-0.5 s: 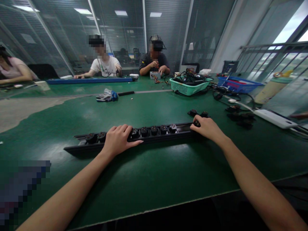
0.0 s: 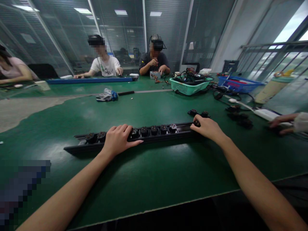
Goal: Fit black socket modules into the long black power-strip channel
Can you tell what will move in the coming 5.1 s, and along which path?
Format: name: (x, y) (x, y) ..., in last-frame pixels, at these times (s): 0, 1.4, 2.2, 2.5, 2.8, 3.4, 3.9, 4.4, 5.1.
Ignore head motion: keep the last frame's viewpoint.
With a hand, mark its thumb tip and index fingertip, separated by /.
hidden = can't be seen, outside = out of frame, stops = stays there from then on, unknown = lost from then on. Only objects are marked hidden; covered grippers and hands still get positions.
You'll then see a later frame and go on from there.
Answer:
black socket module: (197, 123) (201, 123) (203, 122) (205, 122) (207, 121) (209, 121) (210, 120) (213, 120) (217, 119)
right hand: (191, 125)/(195, 123) (196, 124)/(198, 122) (196, 125)/(200, 121) (198, 124)/(202, 121) (200, 124)/(204, 121) (202, 123)/(206, 121) (203, 123)/(207, 121) (205, 122)/(210, 121) (209, 121)/(214, 121)

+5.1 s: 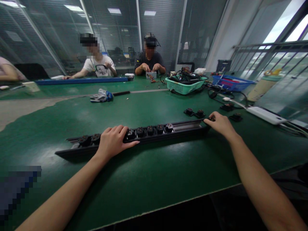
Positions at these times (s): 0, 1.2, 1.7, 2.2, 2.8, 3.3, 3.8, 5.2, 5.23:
black socket module: (212, 118) (208, 118) (196, 115) stops
black socket module: (169, 128) (169, 128) (169, 128) (172, 126) (171, 127) (172, 127) (172, 127) (178, 126) (178, 126)
right hand: (204, 120)/(209, 120) (202, 119)/(206, 118) (206, 112)/(204, 113) (170, 129)/(170, 125) (166, 129)/(168, 127) (166, 129)/(168, 127) (167, 129)/(169, 126) (173, 127)/(176, 125) (173, 127)/(176, 125)

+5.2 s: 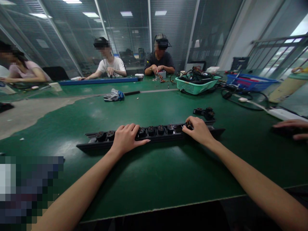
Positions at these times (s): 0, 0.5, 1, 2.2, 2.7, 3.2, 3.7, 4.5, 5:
black socket module: (189, 126) (191, 125) (189, 127) (189, 127) (189, 125) (197, 124) (204, 122) (219, 120) (227, 122)
black socket module: (198, 112) (198, 112) hidden (240, 118) (241, 118) (241, 118) (241, 118) hidden hidden
black socket module: (209, 111) (209, 111) (209, 111) (252, 121) (259, 120) (259, 120) (259, 120) hidden hidden
right hand: (184, 127)/(187, 125) (185, 126)/(188, 125) (190, 116)/(194, 116) (237, 113)/(236, 109) (183, 125)/(187, 123) (191, 125)/(195, 124) (198, 124)/(202, 123) (212, 122)/(216, 122) (222, 122)/(227, 122)

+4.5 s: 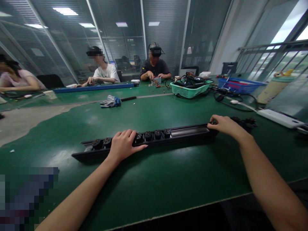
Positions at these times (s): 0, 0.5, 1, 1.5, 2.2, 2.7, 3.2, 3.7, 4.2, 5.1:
black socket module: (213, 123) (222, 124) hidden hidden hidden hidden hidden hidden hidden hidden
black socket module: (167, 133) (167, 133) (167, 133) (167, 133) (168, 132) (170, 132) (172, 132) (173, 132) (175, 132) (180, 131)
right hand: (207, 125)/(211, 124) (216, 124)/(221, 124) unknown

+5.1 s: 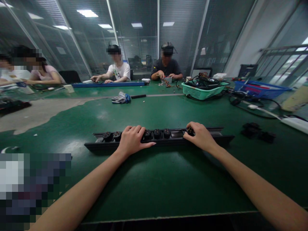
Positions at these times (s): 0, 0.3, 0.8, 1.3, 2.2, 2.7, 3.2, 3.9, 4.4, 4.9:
black socket module: (190, 131) (192, 130) (194, 131) (201, 130) (218, 127) (227, 127) (235, 125) (244, 124) hidden hidden
right hand: (185, 133)/(187, 131) (186, 132)/(189, 130) (188, 133)/(189, 131) (195, 132)/(196, 130) (211, 131)/(213, 128) (218, 130)/(220, 128) (229, 128)/(233, 127) (238, 123)/(241, 124) (240, 114)/(236, 112) (163, 135)/(164, 131)

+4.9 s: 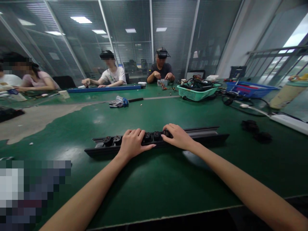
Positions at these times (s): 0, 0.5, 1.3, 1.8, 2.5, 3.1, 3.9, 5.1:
black socket module: (167, 133) (170, 134) (173, 134) (177, 133) (180, 132) (181, 132) (186, 131) (193, 130)
right hand: (162, 136)/(163, 133) (165, 136)/(167, 134) (169, 136)/(170, 133) (172, 135)/(173, 132) (175, 134)/(177, 133) (177, 133)/(179, 132) (181, 133)/(184, 131) (188, 133)/(191, 130)

